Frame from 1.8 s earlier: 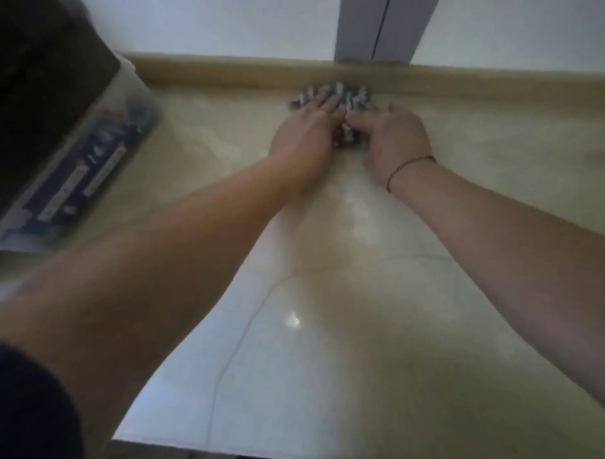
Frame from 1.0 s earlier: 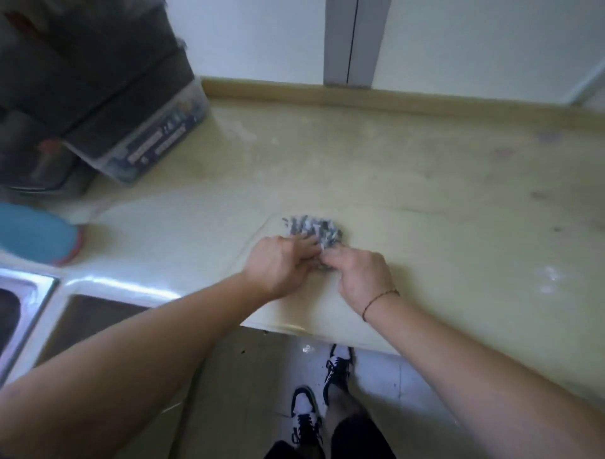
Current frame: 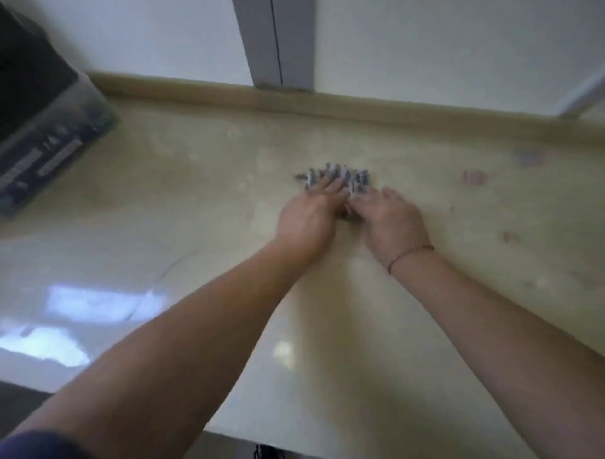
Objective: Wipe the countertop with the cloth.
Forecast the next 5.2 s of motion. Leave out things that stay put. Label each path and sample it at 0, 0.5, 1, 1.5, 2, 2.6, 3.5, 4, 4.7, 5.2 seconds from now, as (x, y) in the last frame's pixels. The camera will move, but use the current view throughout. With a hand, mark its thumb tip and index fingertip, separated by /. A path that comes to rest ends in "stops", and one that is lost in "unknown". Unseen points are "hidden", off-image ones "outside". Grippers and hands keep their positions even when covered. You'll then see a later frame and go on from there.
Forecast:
gray and white striped cloth: (338, 185) (356, 129) (336, 338) (388, 412) (442, 195) (495, 153) (558, 450) (575, 202) outside outside
left hand: (335, 205)/(351, 184) (360, 142)/(365, 129) (334, 374)/(343, 354) outside/(402, 446) (433, 223)/(444, 206) (504, 177)/(503, 164) outside (576, 228)/(577, 208) outside outside
right hand: (370, 215)/(354, 205) (379, 146)/(362, 134) (378, 394)/(345, 375) outside (477, 221)/(454, 218) (521, 177)/(495, 159) outside outside/(579, 224) outside outside

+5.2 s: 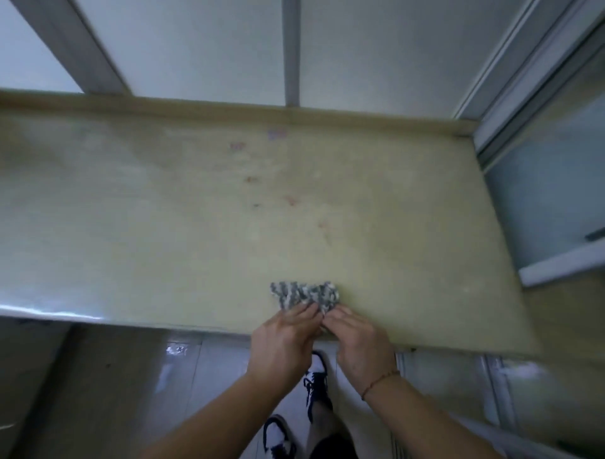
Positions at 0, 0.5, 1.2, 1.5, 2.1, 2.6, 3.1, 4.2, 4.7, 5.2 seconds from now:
gray and white striped cloth: (307, 297) (344, 307) (371, 131) (403, 131) (401, 238) (429, 302) (464, 273) (484, 251) hidden hidden
left hand: (316, 335)/(326, 320) (353, 347)/(365, 329) (376, 141)/(378, 136) (410, 137)/(406, 135) (414, 272)/(419, 259) (443, 343)/(455, 333) (477, 298)/(483, 293) (482, 270)/(490, 268) unknown
right hand: (342, 328)/(319, 321) (377, 331)/(362, 329) (384, 138)/(376, 135) (419, 132)/(407, 131) (427, 259)/(413, 254) (461, 316)/(448, 325) (497, 304)/(485, 293) (494, 279)/(492, 284) unknown

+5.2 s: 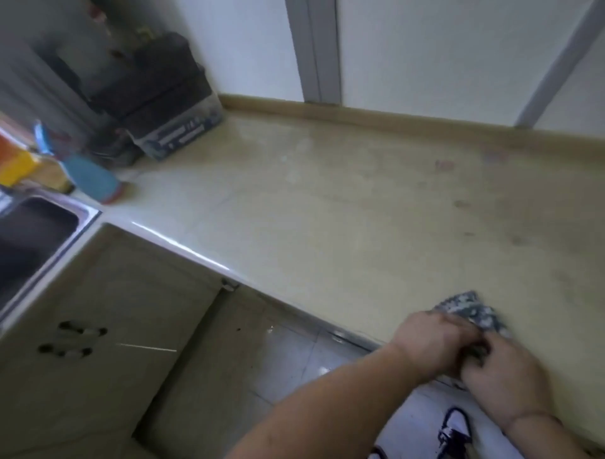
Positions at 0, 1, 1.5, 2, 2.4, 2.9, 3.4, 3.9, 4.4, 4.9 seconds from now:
gray and white striped cloth: hidden (191, 216) (128, 187) (98, 210) (107, 219) (6, 261) outside outside outside outside

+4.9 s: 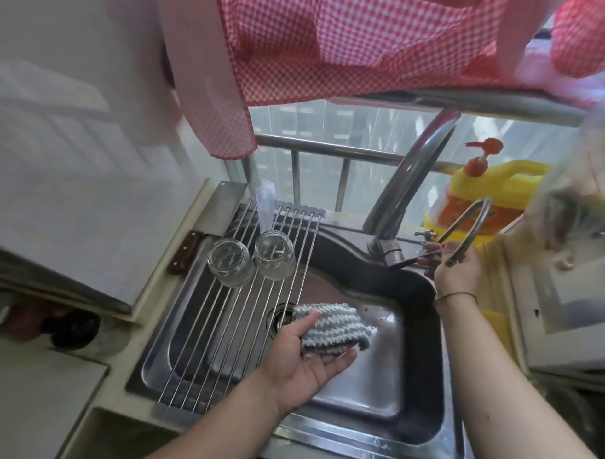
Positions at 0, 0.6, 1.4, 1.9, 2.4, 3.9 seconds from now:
gray and white striped cloth: (331, 328) (325, 321) (311, 322) (308, 317) (318, 335) (323, 337)
left hand: (323, 315)/(350, 326) (319, 301)/(346, 311) (287, 301)/(338, 309) (328, 359)/(316, 302) (317, 363)/(319, 351) (335, 309)/(338, 321)
right hand: (447, 252)/(437, 247) (452, 257)/(443, 250) (292, 330)/(310, 316) (316, 313)/(314, 312) (333, 317)/(316, 307) (389, 314)/(387, 310)

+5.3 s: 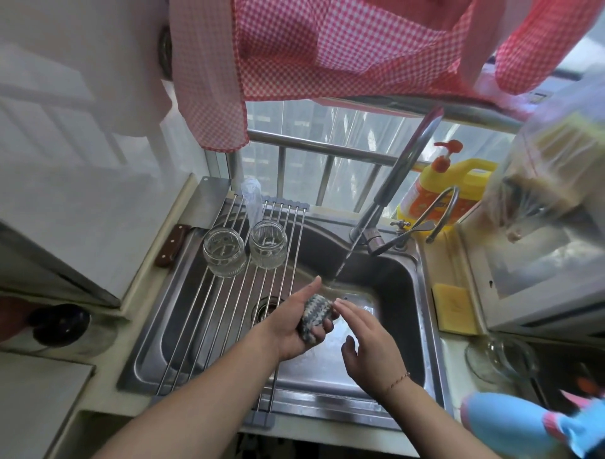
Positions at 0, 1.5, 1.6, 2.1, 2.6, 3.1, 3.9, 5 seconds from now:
gray and white striped cloth: (317, 317) (352, 332) (350, 320) (355, 317) (360, 313) (365, 309) (252, 376) outside
left hand: (329, 279)/(341, 307) (340, 332)/(335, 330) (339, 339)/(333, 336) (356, 357)/(351, 352) (343, 292)/(342, 294) (357, 319)/(356, 294) (203, 391)/(216, 375) outside
right hand: (352, 343)/(334, 302) (348, 348)/(353, 342) (359, 343)/(358, 312) (357, 347)/(365, 334) (362, 304)/(360, 305) (360, 325)/(362, 297) (272, 332)/(248, 343) outside

